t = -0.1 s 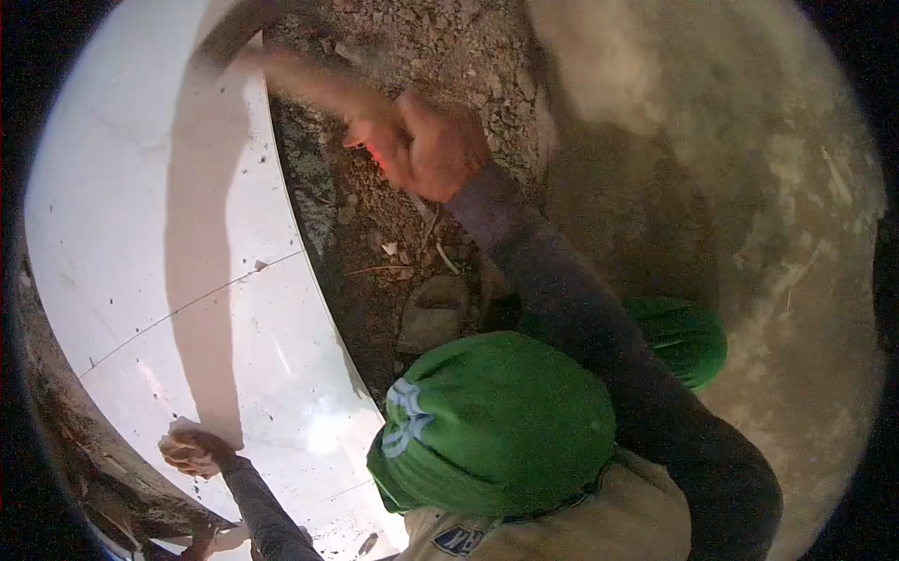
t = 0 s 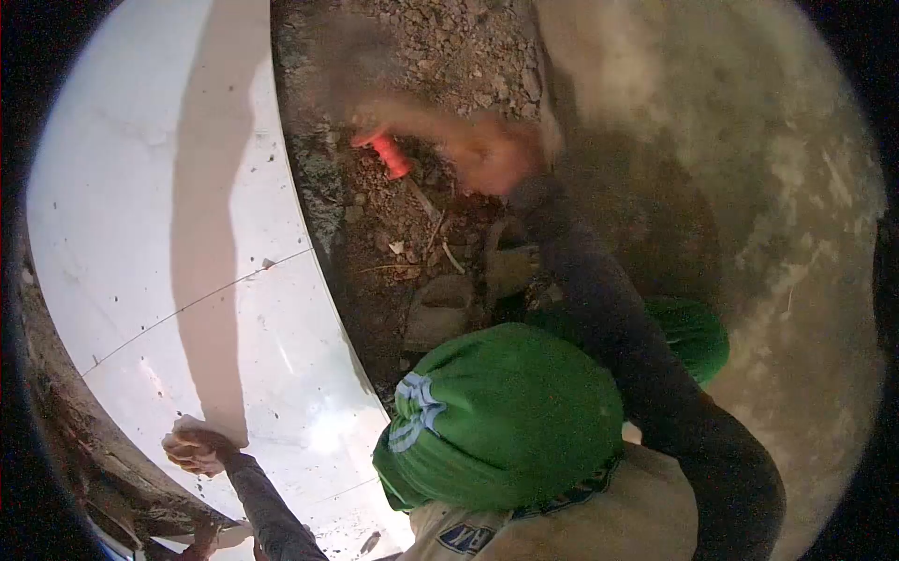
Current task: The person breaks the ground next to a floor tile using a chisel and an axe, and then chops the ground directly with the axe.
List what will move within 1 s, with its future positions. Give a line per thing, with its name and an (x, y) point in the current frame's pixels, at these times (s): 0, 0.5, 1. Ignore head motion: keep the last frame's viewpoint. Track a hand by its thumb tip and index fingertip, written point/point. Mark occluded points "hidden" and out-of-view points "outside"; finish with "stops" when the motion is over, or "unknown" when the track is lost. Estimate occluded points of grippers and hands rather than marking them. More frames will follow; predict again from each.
wooden-handled axe: (391, 107) (526, 76) (539, 88)
right hand: (433, 140)/(453, 132) (472, 133)/(483, 139) (481, 131)/(499, 139)

